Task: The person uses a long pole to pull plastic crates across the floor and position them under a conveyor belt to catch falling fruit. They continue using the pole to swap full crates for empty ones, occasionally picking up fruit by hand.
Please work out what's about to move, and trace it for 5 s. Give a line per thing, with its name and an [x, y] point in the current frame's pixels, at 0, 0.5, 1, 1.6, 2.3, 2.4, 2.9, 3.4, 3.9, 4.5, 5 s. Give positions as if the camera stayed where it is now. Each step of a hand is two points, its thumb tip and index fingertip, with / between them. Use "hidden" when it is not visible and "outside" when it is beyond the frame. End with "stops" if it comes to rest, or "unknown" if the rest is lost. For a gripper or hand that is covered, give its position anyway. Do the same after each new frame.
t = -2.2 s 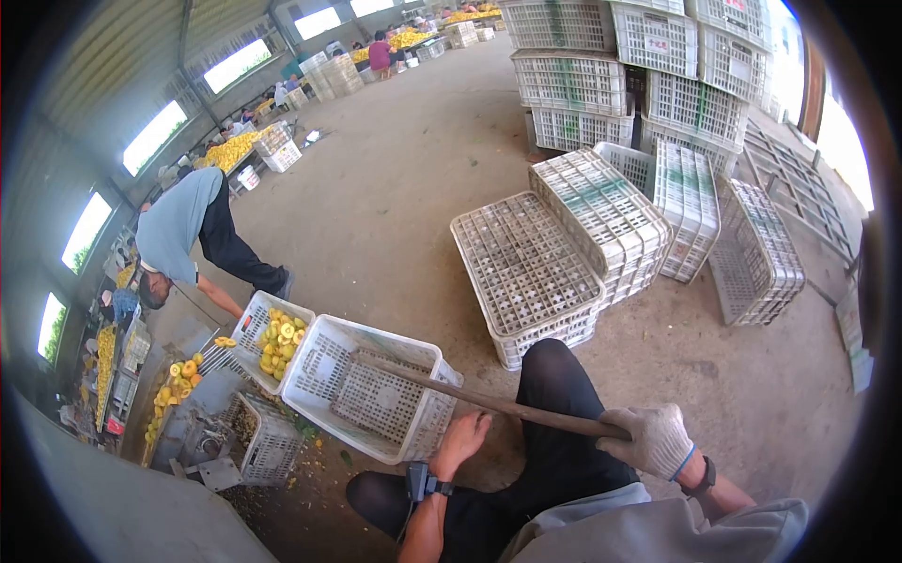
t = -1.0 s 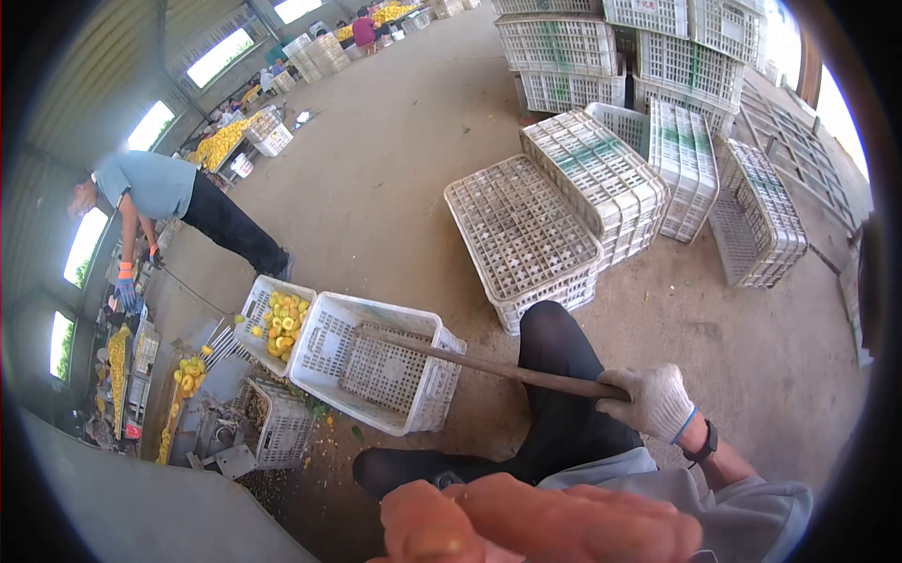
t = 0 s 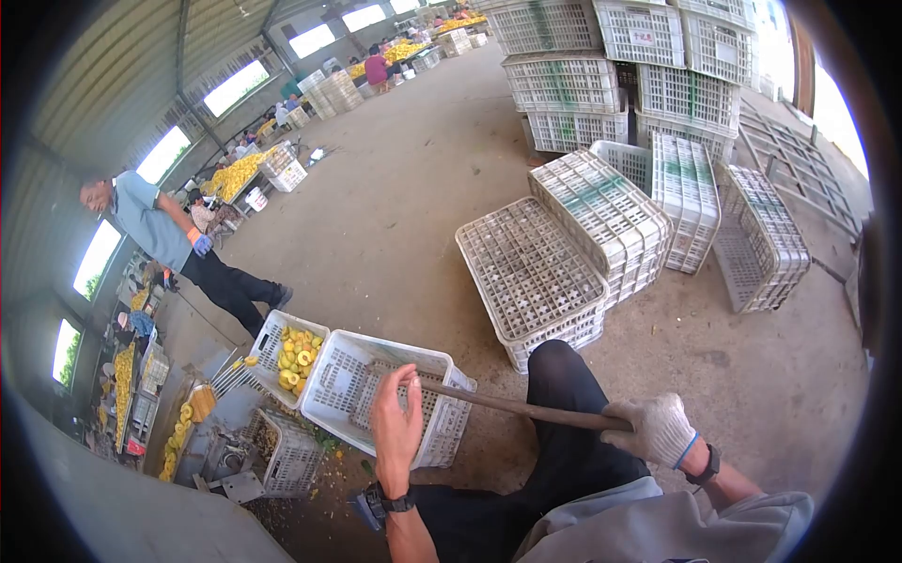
long wooden pole: [496, 403] [492, 404] [493, 405] [490, 406] [468, 409] stops
left hand: [417, 382]/[412, 369] [391, 412]/[385, 409] [381, 410]/[379, 409] [381, 406]/[379, 405] [384, 407]/[381, 407] stops

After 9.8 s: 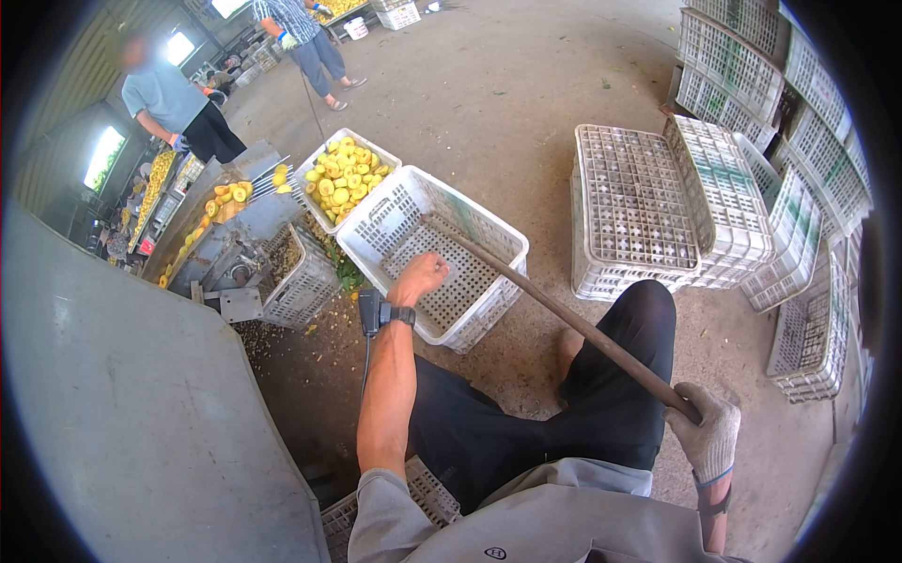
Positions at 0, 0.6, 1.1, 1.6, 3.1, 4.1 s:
long wooden pole: [562, 312] [562, 313] [563, 312] [563, 313] [561, 310] [549, 297]
right hand: [671, 418]/[684, 390] [671, 420]/[684, 391] [671, 420]/[683, 391] [671, 421]/[684, 390] [673, 419]/[684, 389] [654, 398]/[661, 367]

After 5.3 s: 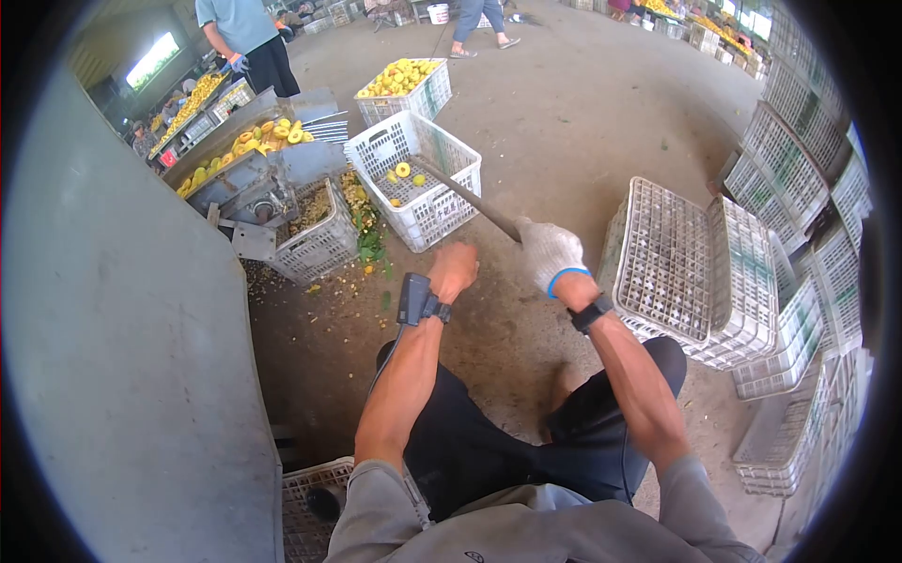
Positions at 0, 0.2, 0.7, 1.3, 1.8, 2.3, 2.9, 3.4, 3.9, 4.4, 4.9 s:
long wooden pole: [472, 200] [497, 203] [599, 252] [637, 244] [656, 249] [624, 240] [640, 210] [541, 232] [463, 198] [546, 210] [583, 199]
white plastic crate: [414, 179] [416, 179] [437, 176] [420, 165] stops
white plastic crate with green stripe: [657, 265] [657, 265] [657, 265] [665, 269] [656, 271] [601, 267] [484, 276] [486, 294] [487, 290] [510, 291] [501, 286]
left hand: [474, 266]/[466, 266] [474, 268]/[468, 267] [539, 299]/[526, 295] [629, 298]/[617, 299] [614, 292]/[599, 287] [543, 261]/[528, 261] [561, 298]/[555, 290] [511, 314]/[487, 299] [454, 329]/[429, 338] [477, 336]/[471, 331] [508, 310]/[495, 314]
right hand: [521, 244]/[524, 235] [570, 245]/[567, 231] [679, 355]/[679, 319] [728, 381]/[718, 371] [691, 348]/[692, 331] [680, 344]/[674, 326] [683, 341]/[683, 317] [653, 344]/[648, 307] [549, 254]/[548, 237] [651, 307]/[646, 287] [688, 319]/[682, 296]

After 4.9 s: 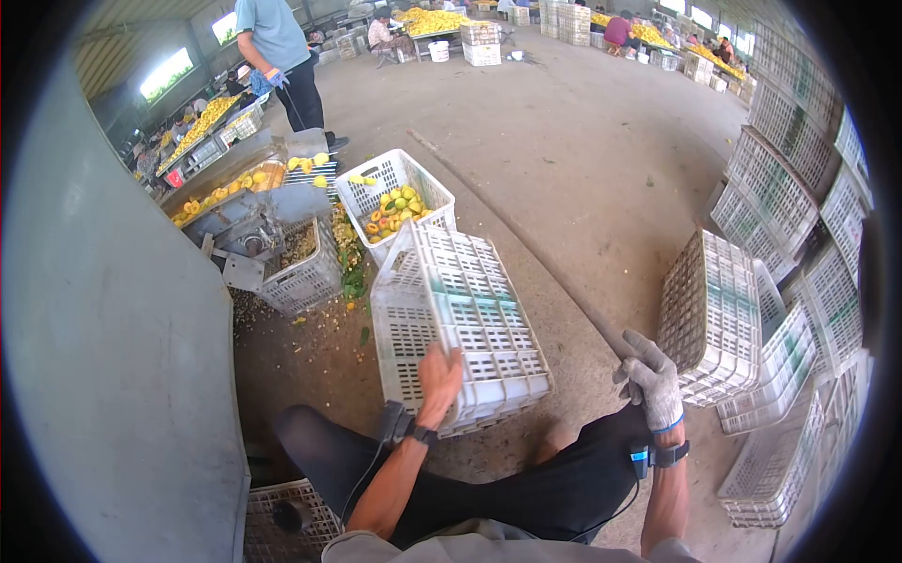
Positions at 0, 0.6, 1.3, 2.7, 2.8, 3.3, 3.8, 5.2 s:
long wooden pole: [524, 245] [551, 241] [514, 250] [557, 314] [530, 293] [519, 284] [510, 279] [490, 295]
white plastic crate with green stripe: [459, 327] [521, 312] [470, 314] [449, 303] stops
white plastic crate with green stripe: [710, 318] [710, 318] [710, 318] [710, 318] [710, 318] [710, 318] [712, 323] [637, 286]
left hand: [457, 350]/[447, 353] [538, 403]/[514, 400] [488, 400]/[469, 397] [557, 330]/[562, 342] [542, 326]/[544, 335] [525, 322]/[526, 327] [509, 324]/[510, 336] [509, 330]/[512, 341]
right hand: [631, 361]/[630, 338] [635, 358]/[636, 335] [611, 354]/[612, 329] [574, 378]/[576, 355] [601, 382]/[600, 360] [742, 360]/[759, 359] [747, 367]/[762, 382] [647, 320]/[660, 310]

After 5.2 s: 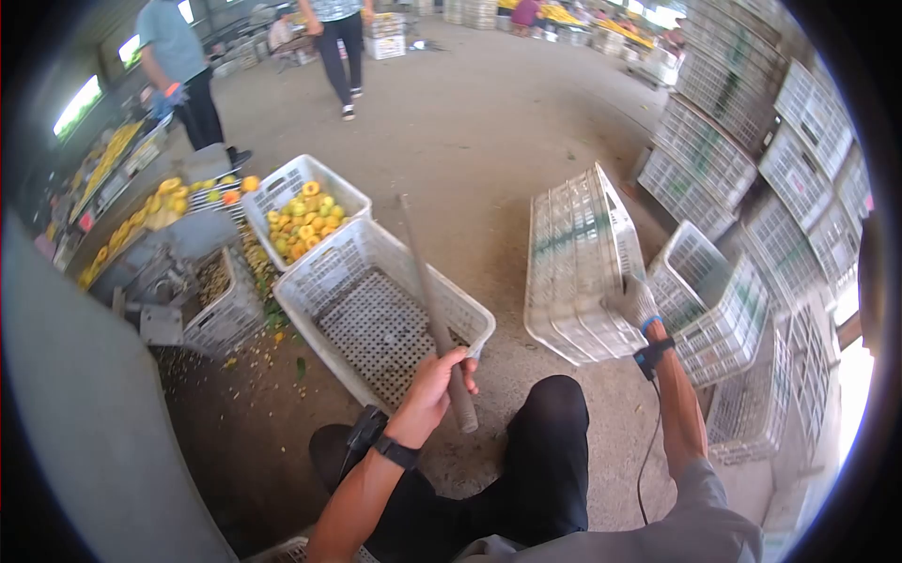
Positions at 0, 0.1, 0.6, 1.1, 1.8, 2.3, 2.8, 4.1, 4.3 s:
long wooden pole: [434, 312] [431, 316] [447, 312] [485, 355] [526, 416] [489, 423] [492, 422] [510, 429] [511, 430]
white plastic crate with green stripe: [584, 267] [584, 273] [571, 299] stops
left hand: [464, 349]/[469, 359] [464, 347]/[472, 356] [499, 357]/[508, 365] [519, 361]/[523, 368] [490, 373]/[494, 384] [479, 385]/[473, 392] [478, 383]/[471, 394] [479, 383]/[468, 387] [479, 383]/[468, 388]
right hand: [603, 301]/[613, 289] [597, 321]/[604, 299] [497, 418]/[498, 378] [566, 489]/[562, 444] [701, 521]/[697, 495] [627, 542]/[622, 512] [631, 540]/[627, 512] stops

